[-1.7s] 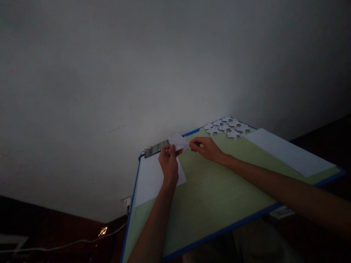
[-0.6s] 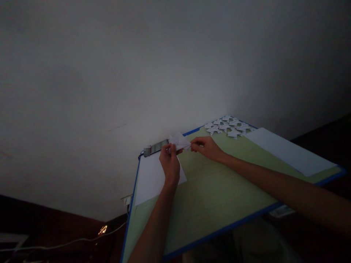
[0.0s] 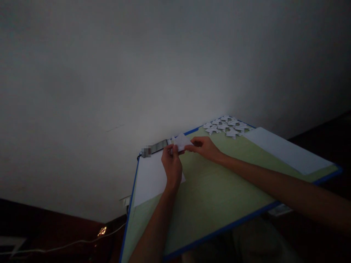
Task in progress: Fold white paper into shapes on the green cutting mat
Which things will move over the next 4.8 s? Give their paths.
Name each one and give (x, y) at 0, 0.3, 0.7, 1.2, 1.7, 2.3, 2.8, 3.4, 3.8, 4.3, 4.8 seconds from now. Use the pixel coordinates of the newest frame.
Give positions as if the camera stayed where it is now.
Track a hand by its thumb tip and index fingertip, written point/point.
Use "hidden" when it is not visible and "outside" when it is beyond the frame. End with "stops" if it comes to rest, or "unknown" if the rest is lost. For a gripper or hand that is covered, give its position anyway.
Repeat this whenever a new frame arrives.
left hand: (177, 144)/(176, 146) (177, 144)/(176, 146) (177, 144)/(176, 146) (177, 144)/(176, 146) (182, 146)/(177, 143) (184, 146)/(177, 142) (182, 146)/(174, 146) (184, 146)/(180, 143) (186, 147)/(182, 147) (185, 146)/(181, 147) (181, 145)/(177, 146)
right hand: (185, 148)/(190, 150) (185, 147)/(189, 149) (185, 149)/(186, 148) (184, 149)/(188, 149) (187, 146)/(190, 145) (187, 146)/(191, 145) (187, 146)/(193, 145) (189, 146)/(193, 145) (187, 148)/(189, 143) (187, 145)/(189, 146) (192, 136)/(188, 141)

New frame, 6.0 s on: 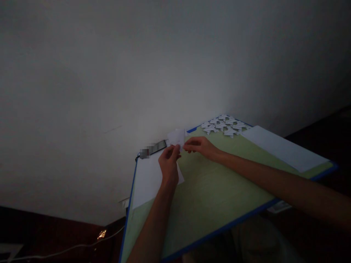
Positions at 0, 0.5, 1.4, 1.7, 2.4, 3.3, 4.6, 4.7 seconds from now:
folded white paper: (177, 139) (178, 138) (179, 141) (180, 142) (185, 146) (183, 141) (183, 148) (183, 149)
left hand: (179, 146)/(178, 147) (182, 146)/(181, 150) (185, 147)/(181, 145) (186, 148)/(183, 144) (190, 151)/(187, 146) (182, 147)/(178, 149) (181, 146)/(178, 147) (179, 145)/(178, 148)
right hand: (184, 147)/(184, 147) (183, 148)/(186, 149) (185, 143)/(186, 143) (184, 142)/(187, 144) (188, 135)/(189, 137) (185, 146)/(187, 140) (184, 150)/(189, 150) (184, 151)/(189, 151)

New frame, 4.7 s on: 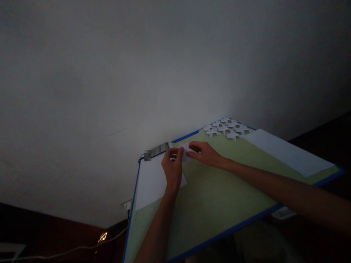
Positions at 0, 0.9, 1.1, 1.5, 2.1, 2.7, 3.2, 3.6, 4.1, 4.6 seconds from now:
folded white paper: (186, 151) (186, 154) (187, 155) (188, 146) (188, 147) (190, 149) (191, 152) (191, 153) (193, 152) (194, 153)
left hand: (182, 148)/(180, 150) (183, 151)/(182, 153) (183, 152)/(183, 152) (182, 148)/(183, 149) (187, 149)/(188, 154) (191, 151)/(189, 157) (192, 153)/(190, 162) (192, 153)/(192, 161) stops
right hand: (187, 153)/(191, 154) (188, 155)/(192, 157) (188, 155)/(191, 157) (187, 147)/(192, 145) (186, 147)/(190, 150) (188, 142)/(188, 144) stops

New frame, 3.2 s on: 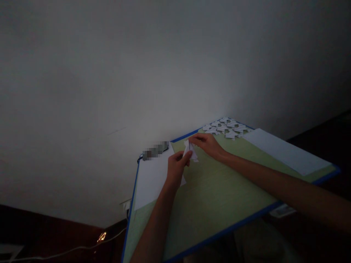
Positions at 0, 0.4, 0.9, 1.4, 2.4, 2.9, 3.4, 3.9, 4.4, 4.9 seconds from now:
folded white paper: (190, 151) (190, 152) (192, 151) (193, 152) (182, 142) (184, 142) (183, 143) stops
left hand: (191, 152)/(189, 162) (191, 152)/(191, 161) (191, 152)/(193, 162) (191, 152)/(193, 160) (184, 148)/(182, 149) (184, 148)/(182, 146) (186, 150)/(184, 148) (186, 150)/(184, 148) (184, 149)/(182, 150) (186, 150)/(184, 151)
right hand: (189, 140)/(188, 141) (189, 141)/(188, 141) (189, 140)/(188, 141) (190, 140)/(189, 142) (187, 146)/(186, 140) (186, 147)/(188, 147) (186, 147)/(186, 147) (187, 148)/(185, 145) (185, 148)/(180, 139) (186, 147)/(181, 140)

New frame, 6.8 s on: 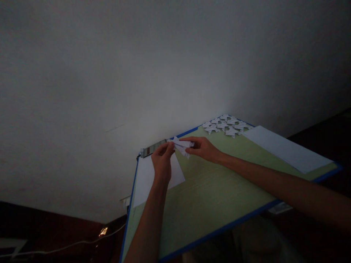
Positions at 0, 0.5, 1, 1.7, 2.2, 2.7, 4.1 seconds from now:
left hand: (174, 143)/(172, 143) (173, 143)/(171, 144) (179, 144)/(173, 141) (184, 146)/(184, 149) (183, 147)/(181, 152) (181, 145)/(179, 149) (180, 145)/(177, 146)
right hand: (185, 151)/(178, 141) (183, 153)/(177, 143) (184, 149)/(180, 139) (185, 145)/(185, 147) (185, 145)/(185, 149) (183, 146)/(183, 151) (183, 145)/(185, 146)

